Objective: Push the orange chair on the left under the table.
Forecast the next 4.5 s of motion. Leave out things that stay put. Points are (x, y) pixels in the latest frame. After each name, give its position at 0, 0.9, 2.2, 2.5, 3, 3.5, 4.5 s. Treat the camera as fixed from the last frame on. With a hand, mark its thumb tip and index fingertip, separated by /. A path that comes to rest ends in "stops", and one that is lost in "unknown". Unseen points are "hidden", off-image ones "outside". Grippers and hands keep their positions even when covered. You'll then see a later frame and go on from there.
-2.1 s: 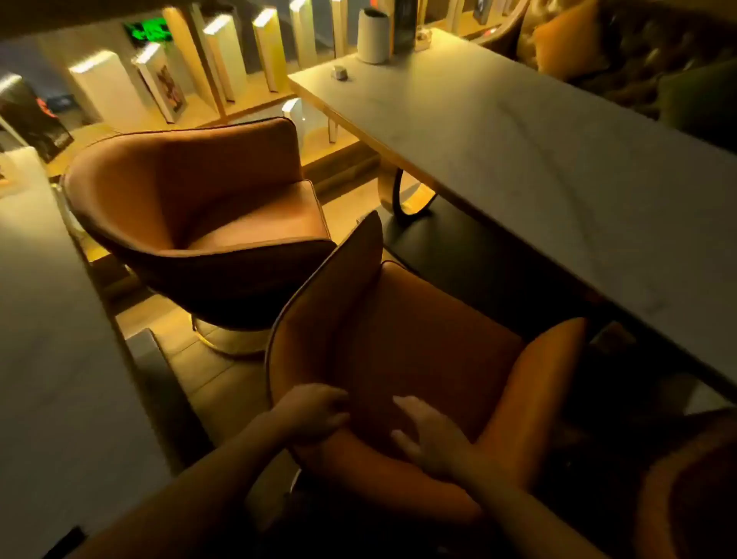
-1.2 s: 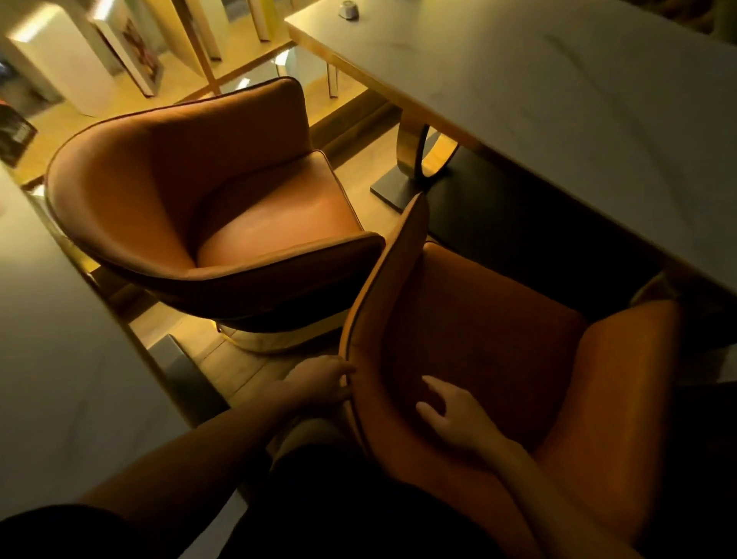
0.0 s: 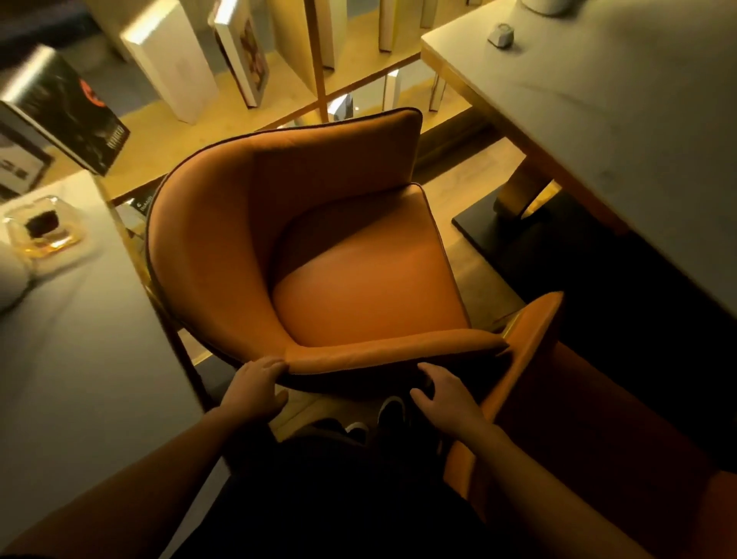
orange leather armchair: (322, 254) (309, 253) (315, 247) (324, 242) (331, 232) (336, 229) (355, 222)
left hand: (287, 392)/(290, 362) (220, 333)/(213, 344) (244, 323)/(209, 326) (256, 320)/(221, 323) (271, 307)/(241, 313) (292, 303)/(261, 310) (336, 294)/(316, 317)
right hand: (410, 388)/(419, 360) (402, 357)/(406, 371) (407, 336)/(421, 346) (417, 322)/(427, 337) (429, 296)/(444, 312) (443, 283)/(461, 299) (472, 260)/(494, 271)

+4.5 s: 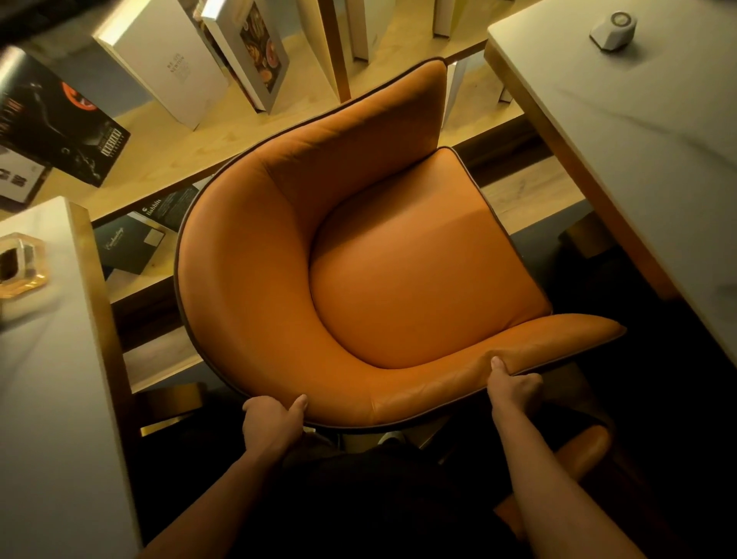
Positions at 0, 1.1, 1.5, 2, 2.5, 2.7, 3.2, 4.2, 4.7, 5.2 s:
orange leather armchair: (366, 265) (320, 263) (329, 259) (324, 249) (318, 238) (319, 239) (322, 241) (337, 224) (364, 212) (402, 192)
left hand: (304, 395)/(277, 417) (245, 341)/(264, 315) (229, 368)/(261, 334) (184, 321)/(250, 308) (206, 315)/(244, 303) (219, 310)/(251, 303) (223, 302)/(250, 301) (214, 301)/(267, 287) (248, 289)/(298, 274) (291, 267)/(331, 251)
right hand: (494, 360)/(521, 377) (291, 356)/(331, 336) (257, 365)/(296, 344) (218, 341)/(271, 333) (202, 321)/(257, 315) (195, 322)/(258, 313) (196, 322)/(255, 317) (223, 298)/(283, 303) (253, 282)/(310, 289) (294, 255)/(346, 266)

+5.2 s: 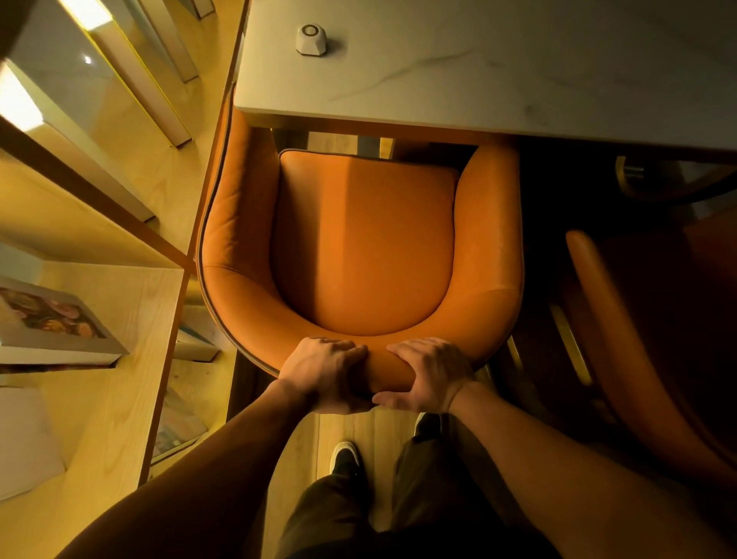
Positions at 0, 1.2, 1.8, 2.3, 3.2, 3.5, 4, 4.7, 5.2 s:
orange leather armchair: (362, 256) (364, 258) (363, 256) (367, 257) (362, 257) (367, 260) (359, 262) (341, 258) (378, 219)
left hand: (378, 401)/(367, 354) (377, 390)/(366, 337) (379, 388)/(364, 340) (392, 398)/(370, 356) (394, 396)/(380, 337) (395, 391)/(381, 344) (370, 379)/(368, 334) (412, 393)/(372, 334) (481, 377)/(453, 333)
right hand: (373, 391)/(389, 347) (385, 389)/(385, 338) (383, 383)/(381, 331) (397, 391)/(389, 340) (429, 391)/(410, 334) (447, 383)/(427, 332) (437, 378)/(417, 328) (443, 374)/(434, 323) (500, 363)/(491, 323)

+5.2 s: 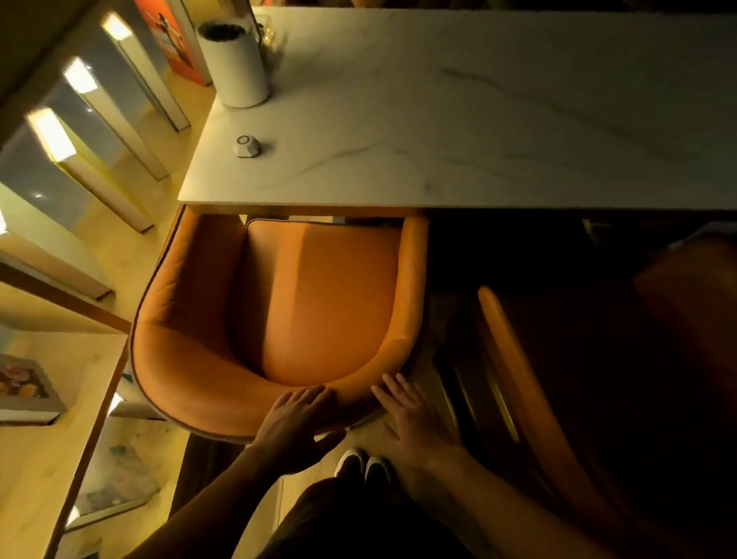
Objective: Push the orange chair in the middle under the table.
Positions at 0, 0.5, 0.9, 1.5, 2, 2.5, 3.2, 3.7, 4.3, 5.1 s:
orange leather armchair: (628, 392) (628, 392) (628, 392) (628, 392) (628, 392) (628, 392) (651, 403) (639, 372) (617, 341) (632, 343)
left hand: (346, 430)/(337, 389) (387, 432)/(395, 380) (442, 441)/(449, 390) (594, 484)/(582, 426) (621, 505)/(616, 457) (561, 463)/(583, 426) (538, 415)/(567, 407) (524, 356)/(548, 352) (513, 312)/(530, 311) (539, 395)/(568, 384)
right hand: (378, 417)/(374, 378) (447, 446)/(470, 405) (539, 501)/(579, 469) outside outside outside outside (718, 555)/(708, 494) (659, 488)/(663, 442) (656, 493)/(660, 448)

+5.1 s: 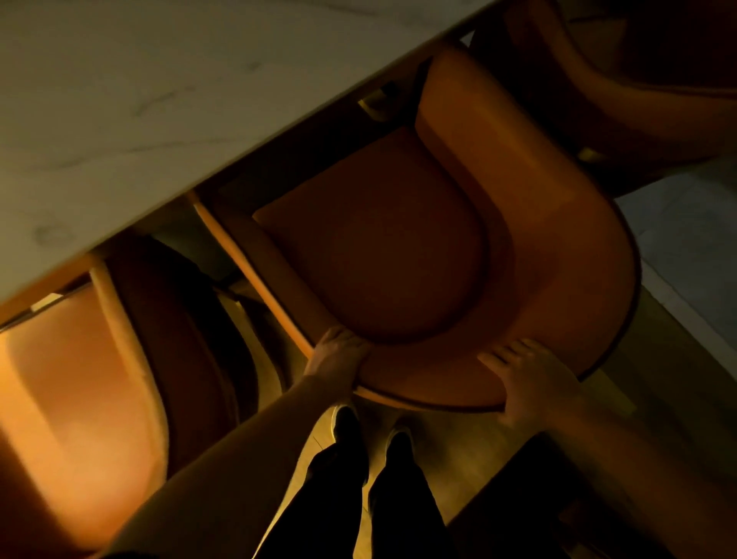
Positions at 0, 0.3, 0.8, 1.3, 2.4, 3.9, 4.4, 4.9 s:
orange leather armchair: (426, 236) (421, 245) (386, 278) (377, 285) (386, 290) (394, 282) (389, 275) (389, 280)
left hand: (354, 384)/(376, 347) (354, 369)/(366, 359) (315, 412)/(329, 403) (312, 422)/(325, 410) (382, 474)/(371, 399) (528, 446)/(475, 372) (586, 360)/(522, 338) (592, 344)/(524, 332)
right hand: (483, 417)/(476, 352) (480, 421)/(475, 351) (444, 468)/(442, 392) (441, 473)/(438, 397) (456, 475)/(420, 409) (585, 320)/(518, 312) (573, 273)/(514, 265) (568, 272)/(511, 266)

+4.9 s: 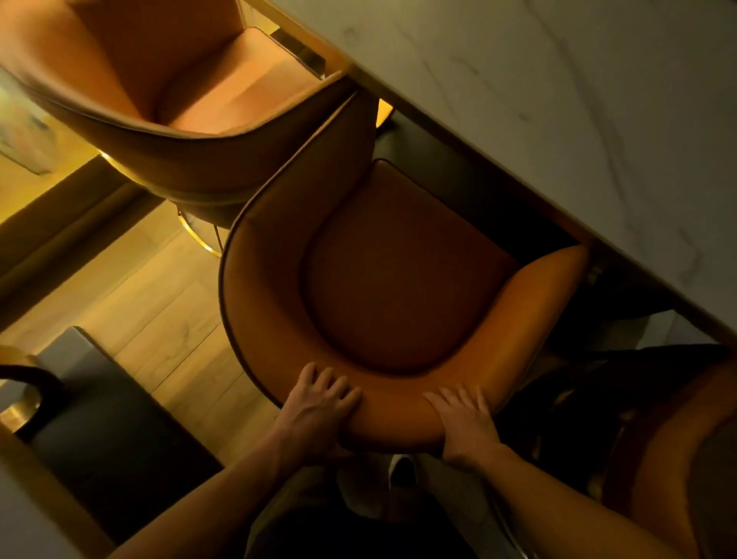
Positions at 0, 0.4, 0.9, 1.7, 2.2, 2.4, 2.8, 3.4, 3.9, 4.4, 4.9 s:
orange leather armchair: (386, 282) (389, 286) (390, 282) (365, 285) (368, 284) (369, 281) (373, 285) (374, 276) (400, 254) (416, 245) (412, 246)
left hand: (356, 451)/(356, 387) (380, 451)/(369, 380) (381, 453)/(362, 390) (312, 444)/(309, 382) (318, 443)/(312, 379) (319, 442)/(314, 378) (321, 443)/(313, 382) (281, 411)/(289, 350) (341, 383)/(334, 327) (363, 364)/(359, 311) (351, 364)/(352, 310)
right hand: (432, 445)/(424, 383) (432, 449)/(414, 382) (427, 444)/(411, 385) (362, 452)/(361, 389) (374, 447)/(367, 387) (374, 446)/(367, 386) (410, 447)/(400, 386) (422, 439)/(411, 386) (466, 400)/(452, 353) (489, 388)/(473, 341) (477, 391)/(465, 345)

